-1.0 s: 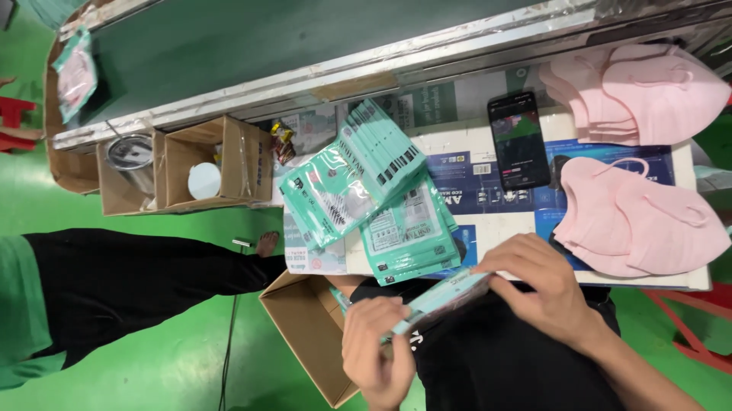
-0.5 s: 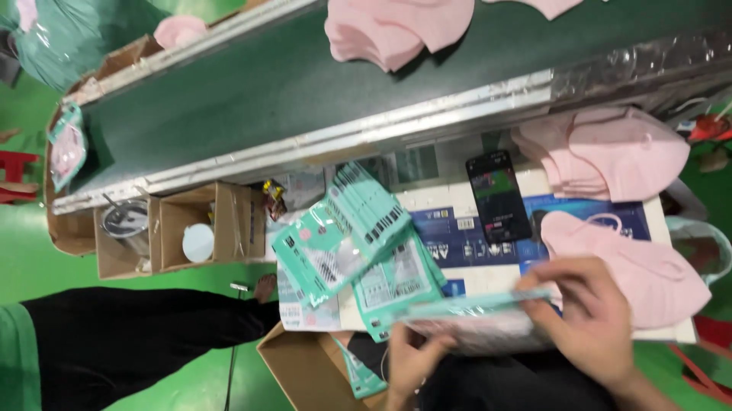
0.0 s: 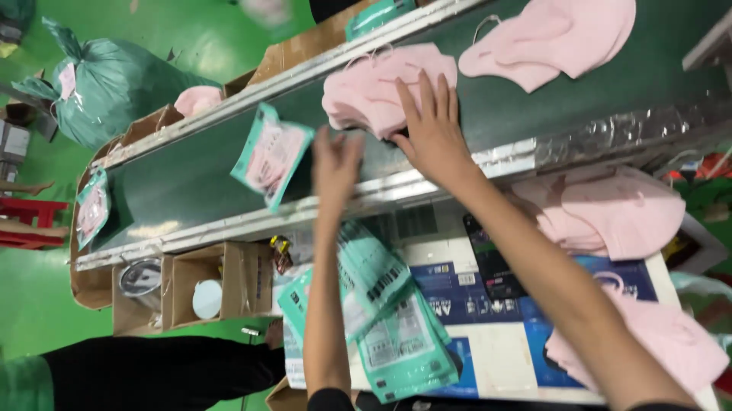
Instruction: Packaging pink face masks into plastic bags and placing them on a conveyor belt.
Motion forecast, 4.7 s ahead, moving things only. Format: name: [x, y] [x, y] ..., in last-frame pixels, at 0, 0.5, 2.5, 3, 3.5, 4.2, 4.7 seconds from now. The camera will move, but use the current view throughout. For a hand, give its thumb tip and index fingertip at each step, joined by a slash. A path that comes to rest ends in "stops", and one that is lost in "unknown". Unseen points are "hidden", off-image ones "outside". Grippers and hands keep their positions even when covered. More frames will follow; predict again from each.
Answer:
stack of pink face masks: [383, 89] [388, 77] outside outside outside outside [513, 409]
empty teal plastic bag: [403, 345] [403, 345] [403, 345] [410, 343] [407, 347] [415, 395] [385, 401]
left hand: [354, 141]/[335, 133] [392, 102]/[370, 83] [411, 390]/[415, 369] [407, 390]/[410, 360] [404, 397]/[409, 384] outside outside
right hand: [396, 131]/[406, 79] [416, 130]/[424, 84] outside outside outside outside outside/[525, 400]

